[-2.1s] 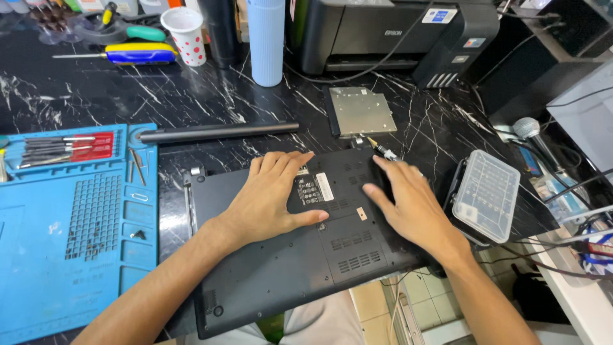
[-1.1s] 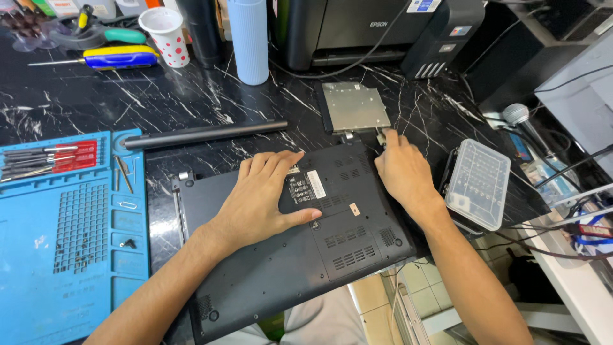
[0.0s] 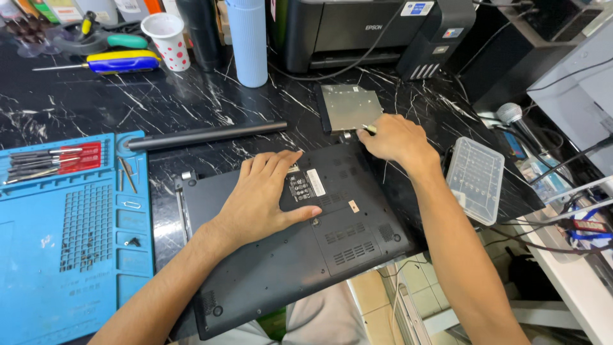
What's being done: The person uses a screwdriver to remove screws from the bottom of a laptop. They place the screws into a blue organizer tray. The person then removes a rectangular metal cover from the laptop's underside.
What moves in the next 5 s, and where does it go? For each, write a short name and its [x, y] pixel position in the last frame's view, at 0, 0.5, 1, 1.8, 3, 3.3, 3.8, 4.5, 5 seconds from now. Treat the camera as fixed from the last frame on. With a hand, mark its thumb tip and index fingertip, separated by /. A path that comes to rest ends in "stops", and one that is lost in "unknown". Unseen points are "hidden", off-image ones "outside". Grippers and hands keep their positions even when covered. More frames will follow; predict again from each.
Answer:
black and white precision screwdriver with gold tip: [374, 130] [373, 146] [378, 153] [389, 171] stops
left hand: [319, 211]/[299, 155] [316, 213]/[291, 152] [311, 216]/[278, 146] [286, 276]/[225, 241] [360, 275]/[313, 216] [346, 291]/[326, 210] [372, 263]/[331, 213] [359, 292]/[311, 214] [360, 285]/[306, 216]
right hand: [364, 134]/[377, 134] [369, 153]/[372, 144] [377, 158]/[383, 148] [355, 203]/[374, 178] [399, 200]/[382, 201] [398, 206]/[380, 207] [395, 204]/[380, 201] [376, 198]/[366, 198] [367, 199]/[357, 199]

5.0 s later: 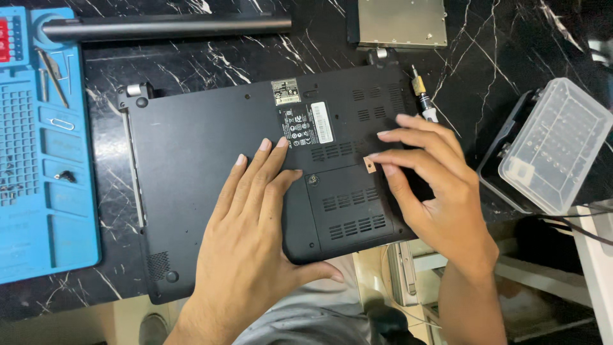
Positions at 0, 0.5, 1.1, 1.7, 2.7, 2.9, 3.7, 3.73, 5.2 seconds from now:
black and white precision screwdriver with gold tip: [429, 112] [430, 118] [411, 180] [379, 156] [341, 155] [335, 162] stops
left hand: [353, 277]/[295, 174] [336, 228]/[299, 150] [298, 207]/[316, 188] [265, 217]/[310, 176] [266, 221]/[296, 169] [267, 219]/[294, 170] [268, 218]/[299, 170] [268, 218]/[298, 170] [298, 204]/[303, 177]
right hand: [389, 162]/[374, 159] [428, 131]/[439, 112] [379, 172]/[432, 157] [364, 150]/[405, 132] [367, 167]/[351, 133] [344, 150]/[343, 132] [345, 145]/[349, 128] [355, 153]/[349, 133] [395, 200]/[351, 139]

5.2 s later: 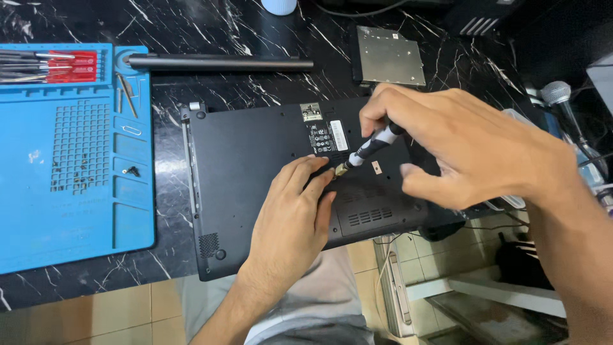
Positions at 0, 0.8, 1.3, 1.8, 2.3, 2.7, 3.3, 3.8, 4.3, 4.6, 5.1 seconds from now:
black and white precision screwdriver with gold tip: [370, 147] [370, 154] [246, 121] [56, 112] [81, 111] [85, 112] [149, 109] [375, 146] [446, 133] [431, 141] [436, 138]
tiny laptop screw: [333, 178] [336, 177] [193, 151] [42, 174] [51, 175] hidden hidden hidden hidden hidden hidden
left hand: [330, 191]/[332, 171] [336, 173]/[337, 170] [177, 152]/[191, 154] [38, 177]/[33, 178] [49, 178]/[55, 180] [29, 176]/[37, 171] [125, 151]/[119, 134] [329, 154]/[323, 150] [375, 227]/[338, 145] [381, 243]/[355, 160] [387, 237]/[337, 177]
right hand: [409, 172]/[377, 132] [387, 150]/[389, 131] [300, 94]/[312, 80] [156, 91]/[171, 87] [179, 95]/[190, 86] [182, 98]/[192, 91] [231, 98]/[242, 90] [387, 157]/[387, 142] [441, 146]/[456, 150] [421, 151]/[436, 159] [408, 147]/[410, 145]

